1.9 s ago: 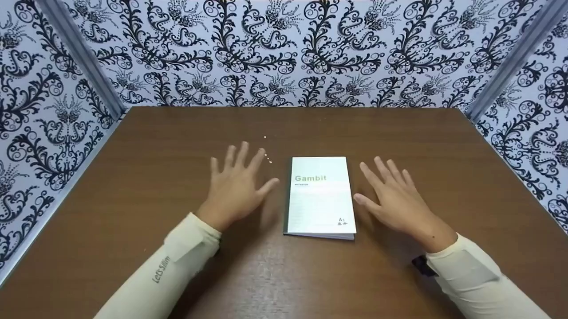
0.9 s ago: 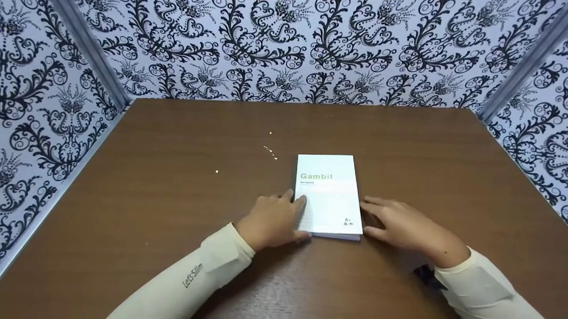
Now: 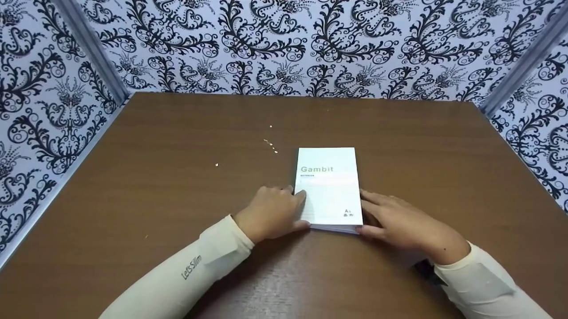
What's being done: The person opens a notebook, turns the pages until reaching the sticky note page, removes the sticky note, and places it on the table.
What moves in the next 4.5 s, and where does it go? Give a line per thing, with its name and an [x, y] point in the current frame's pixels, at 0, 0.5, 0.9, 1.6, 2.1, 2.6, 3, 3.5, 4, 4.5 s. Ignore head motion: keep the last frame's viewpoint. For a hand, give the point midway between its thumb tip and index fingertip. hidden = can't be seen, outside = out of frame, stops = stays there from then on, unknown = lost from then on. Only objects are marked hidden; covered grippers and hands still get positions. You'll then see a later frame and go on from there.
white paper notebook: [328, 189] [327, 187] [326, 186] [326, 185] [327, 186] [323, 185] [321, 184] [316, 183] [311, 182] [306, 182]
left hand: [304, 217] [304, 216] [314, 201] [317, 188] [316, 175] [308, 174] [299, 162] [285, 157] [275, 162] [272, 169]

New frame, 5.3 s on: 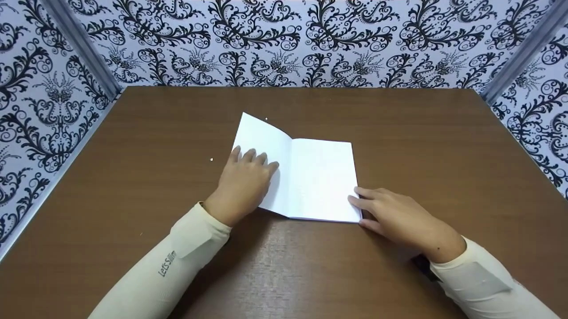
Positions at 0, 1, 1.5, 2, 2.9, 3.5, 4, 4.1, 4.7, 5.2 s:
left hand: [272, 172] [282, 193] [286, 199] [301, 208] [300, 207] [301, 208] [299, 209] [298, 209] [303, 205] [309, 201]

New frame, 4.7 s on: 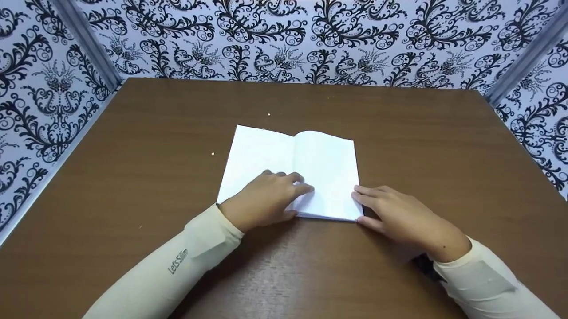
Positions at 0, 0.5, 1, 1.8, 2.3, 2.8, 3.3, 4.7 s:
left hand: [305, 202] [311, 198] [312, 188] [292, 161] [289, 156] [276, 153] [258, 160] [243, 172]

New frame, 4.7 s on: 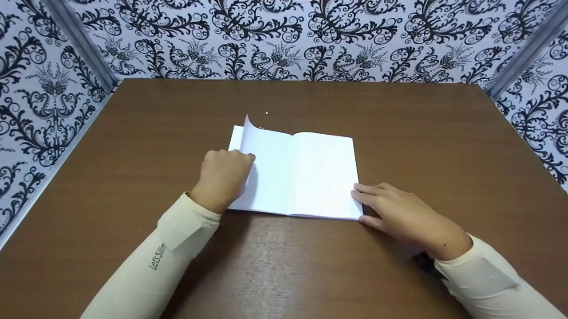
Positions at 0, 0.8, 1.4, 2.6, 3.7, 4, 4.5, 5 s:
left hand: [241, 172] [239, 179] [237, 179] [290, 182] [303, 209] stops

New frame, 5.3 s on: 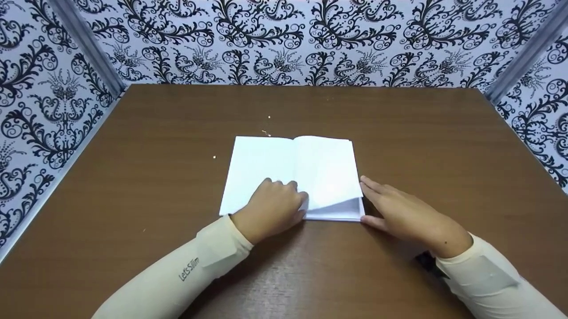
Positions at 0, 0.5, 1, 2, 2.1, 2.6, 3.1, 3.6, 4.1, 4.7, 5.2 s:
left hand: [301, 209] [303, 198] [301, 205] [271, 178] [265, 179] [239, 190] [230, 194] [231, 202] [232, 204] [243, 190] [303, 195]

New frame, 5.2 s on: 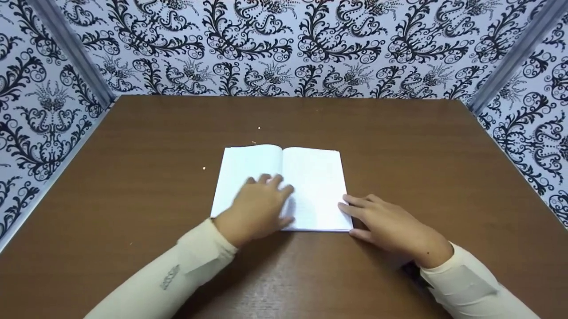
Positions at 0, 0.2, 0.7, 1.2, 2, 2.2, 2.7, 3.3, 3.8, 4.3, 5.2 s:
left hand: [292, 206] [304, 218] [303, 219] [302, 218] [298, 217] [298, 216] [302, 205] [302, 175] [283, 168] [251, 173] [224, 194]

